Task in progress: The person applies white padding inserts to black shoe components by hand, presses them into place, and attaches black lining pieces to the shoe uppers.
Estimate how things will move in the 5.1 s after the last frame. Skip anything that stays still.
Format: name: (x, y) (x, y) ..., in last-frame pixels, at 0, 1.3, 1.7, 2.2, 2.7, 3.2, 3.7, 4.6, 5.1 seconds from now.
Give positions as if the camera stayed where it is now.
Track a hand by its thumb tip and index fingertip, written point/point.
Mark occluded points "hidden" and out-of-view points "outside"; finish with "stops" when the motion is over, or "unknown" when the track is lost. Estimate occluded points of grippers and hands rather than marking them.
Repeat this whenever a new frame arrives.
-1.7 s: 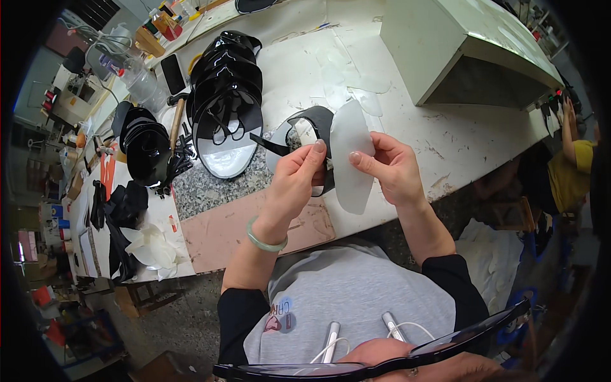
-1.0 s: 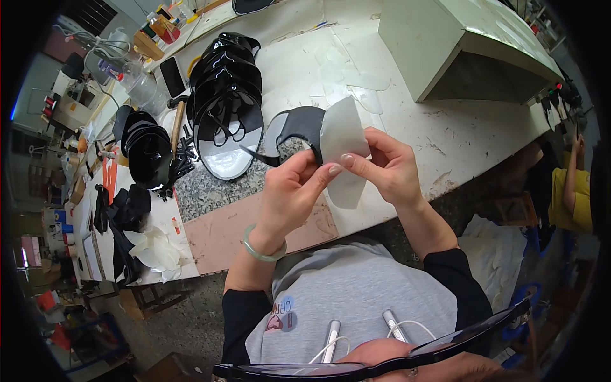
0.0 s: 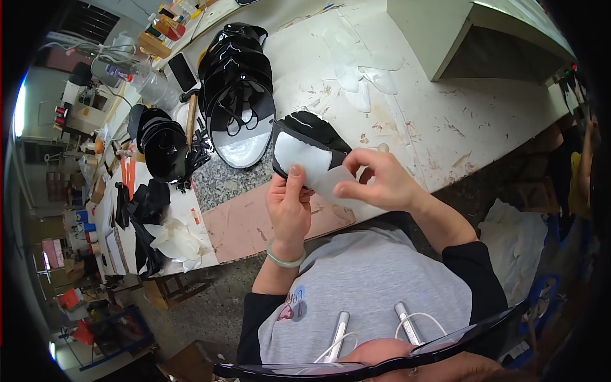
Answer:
black patent shoe upper with gray lining: (307, 138) (303, 137) (298, 145) (299, 144) (309, 144) (328, 163) (314, 154) (260, 164) (261, 170)
white padding insert: (317, 169) (306, 151) (300, 145) (295, 153) (311, 144) (325, 146) (316, 153) (286, 168) (300, 186)
left hand: (292, 169)/(302, 164) (312, 161)/(297, 136) (309, 150)/(295, 132) (286, 145)/(293, 136) (324, 174)/(328, 138) (344, 190)/(333, 142) (322, 185)/(340, 145) (301, 166)/(298, 160) (294, 192)/(295, 183)
right hand: (342, 182)/(348, 169) (328, 180)/(333, 167) (320, 164)/(330, 153) (341, 154)/(344, 132) (350, 185)/(341, 166) (350, 160)/(354, 151) (352, 176)/(335, 170) (313, 168)/(317, 159) (310, 183)/(301, 165)

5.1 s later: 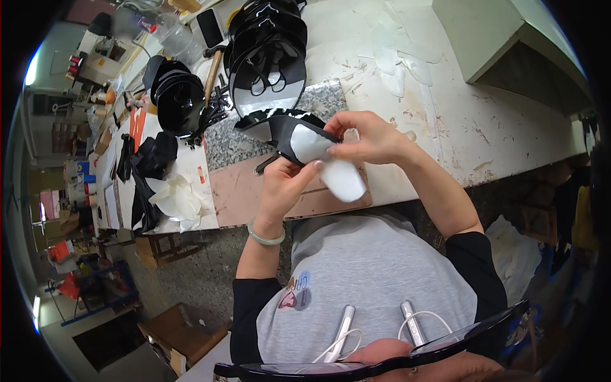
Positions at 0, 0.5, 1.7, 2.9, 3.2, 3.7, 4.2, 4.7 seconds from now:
black patent shoe upper with gray lining: (284, 134) (271, 127) (244, 99) (310, 116) (305, 137) (288, 134) stops
white padding insert: (323, 158) (303, 153) (249, 101) (277, 105) (282, 106) (276, 109) stops
left hand: (315, 163)/(317, 154) (293, 156)/(284, 155) (269, 124)/(262, 127) (282, 134)/(264, 96) (277, 133)/(260, 112) (229, 158)/(214, 151) (175, 215)/(167, 219) (177, 212)/(172, 212)
right hand: (334, 156)/(327, 136) (309, 148)/(300, 129) (277, 97)/(279, 93) (325, 80)/(303, 54) (383, 74)/(378, 46) (392, 108)/(389, 100) (235, 190)/(226, 187) (158, 191)/(147, 185)

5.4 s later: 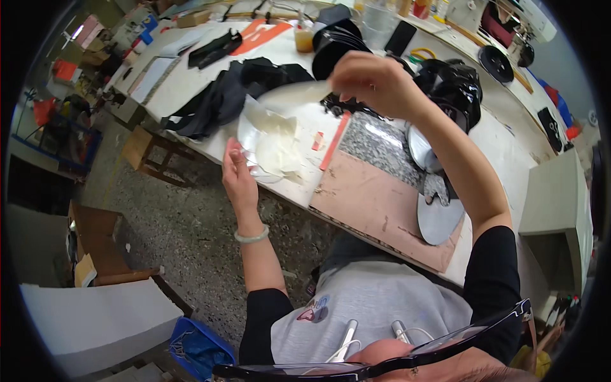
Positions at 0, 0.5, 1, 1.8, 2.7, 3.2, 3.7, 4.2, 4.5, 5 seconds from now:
black patent shoe upper with gray lining: (439, 205) (439, 205) (439, 205) (435, 194) (449, 151) stops
thin white translucent insert: (294, 95) (439, 213) (426, 216) (420, 216) (432, 167) stops
black patent shoe upper with gray lining: (334, 57) (334, 57) (334, 57) (334, 57) (324, 57) (311, 56) (300, 41) (291, 41) (330, 35) (343, 56)
left hand: (252, 151)/(257, 138) (428, 207)/(428, 192) (418, 222)/(411, 214) (406, 220)/(403, 186) (335, 86)/(322, 68) (299, 44)/(294, 37) (271, 7)/outside outside outside (306, 9)/(310, 4)
right hand: (341, 89)/(333, 87) (474, 211)/(485, 189) (445, 226)/(453, 208) (454, 211)/(460, 207) (479, 232)/(475, 229) (539, 251)/(539, 251) (542, 238)/(544, 240) (540, 253)/(542, 252) (541, 291)/(541, 283) (526, 313)/(528, 304)

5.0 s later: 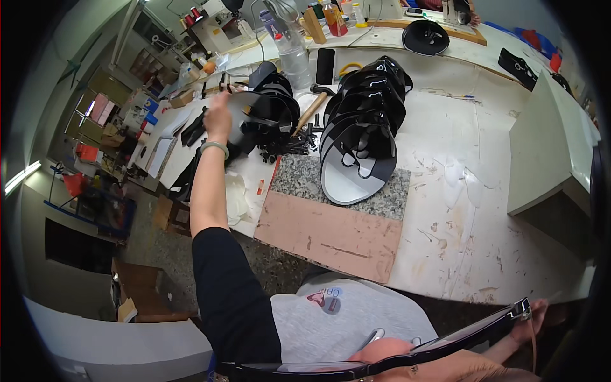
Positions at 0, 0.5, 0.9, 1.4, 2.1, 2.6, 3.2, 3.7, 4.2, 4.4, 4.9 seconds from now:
black patent shoe upper with gray lining: (256, 119) (294, 131) (346, 223) (367, 197) (374, 192) (369, 193) (337, 219) (324, 212) (319, 210) (319, 213) (312, 216)
white padding insert: hidden (499, 291) (438, 262) (408, 244) (397, 237) (389, 235) (353, 254) (336, 237) (330, 235) (324, 235) (312, 236)
left hand: (215, 99)/(218, 93) (243, 96)/(254, 91) (356, 178)/(371, 165) (365, 245)/(365, 240) (370, 225)/(376, 239) (372, 244)/(370, 248) (345, 259)/(350, 250) (324, 239)/(331, 228) (326, 244)/(326, 226) (324, 247)/(320, 225) (314, 233)/(309, 219)
right hand: (542, 311)/(544, 300) (504, 283)/(517, 261) (453, 260)/(449, 241) (416, 244)/(417, 224) (396, 242)/(406, 218) (384, 245)/(395, 223) (350, 243)/(361, 220) (349, 258)/(365, 260) (341, 249)/(360, 248) (337, 248)/(348, 229) (325, 244)/(336, 236)

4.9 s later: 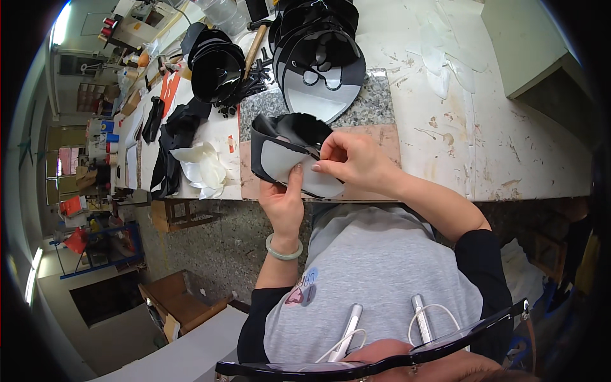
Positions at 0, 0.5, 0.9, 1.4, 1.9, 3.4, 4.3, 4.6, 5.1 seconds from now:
black patent shoe upper with gray lining: (291, 148) (295, 138) (306, 135) (318, 139) (338, 167) (336, 117) (386, 72) (419, 96) (382, 132)
white padding insert: (299, 170) (300, 145) (327, 153) (317, 156) (338, 187) (329, 101) hidden hidden hidden
left hand: (300, 167)/(288, 153) (298, 148)/(298, 136) (309, 138)/(308, 120) (295, 166)/(297, 144) (327, 173)/(329, 167) (303, 114)/(312, 108) (345, 112)/(327, 94) (387, 147)/(369, 107) (372, 175)/(384, 165)
right hand: (317, 174)/(327, 160) (323, 155)/(335, 153) (328, 145)/(334, 140) (358, 165)/(353, 153) (356, 163)/(354, 160) (392, 54)/(379, 37) (444, 29)/(431, 10) (423, 59)/(424, 34) (411, 183)/(407, 159)

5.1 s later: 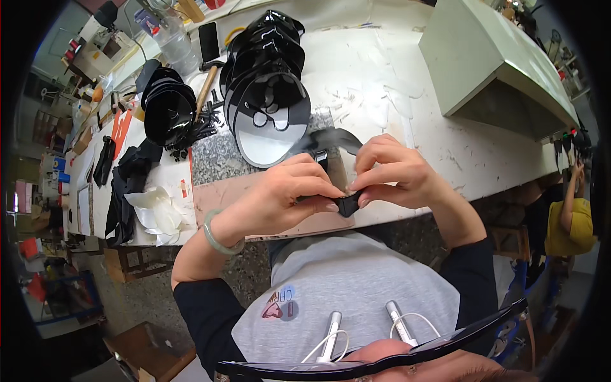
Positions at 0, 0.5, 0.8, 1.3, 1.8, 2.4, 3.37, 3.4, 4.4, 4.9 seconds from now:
black patent shoe upper with gray lining: (334, 167) (324, 191) (334, 185) (318, 187) (316, 188) (314, 176) stops
left hand: (329, 206)/(339, 196) (324, 213)/(321, 202) (270, 127)/(281, 133) (279, 145)/(289, 143) (286, 180)/(275, 158) (253, 174)/(237, 156) (169, 207)/(164, 202) (168, 207)/(163, 202) (194, 159)/(190, 153) (207, 147)/(202, 137)
right hand: (364, 208)/(359, 188) (348, 214)/(351, 209) (362, 108)/(318, 121) (332, 159)/(327, 144) (333, 160)/(328, 145) (361, 168)/(373, 133) (476, 89)/(481, 88) (476, 89)/(481, 87) (484, 80)/(488, 78) (520, 147)/(519, 139)

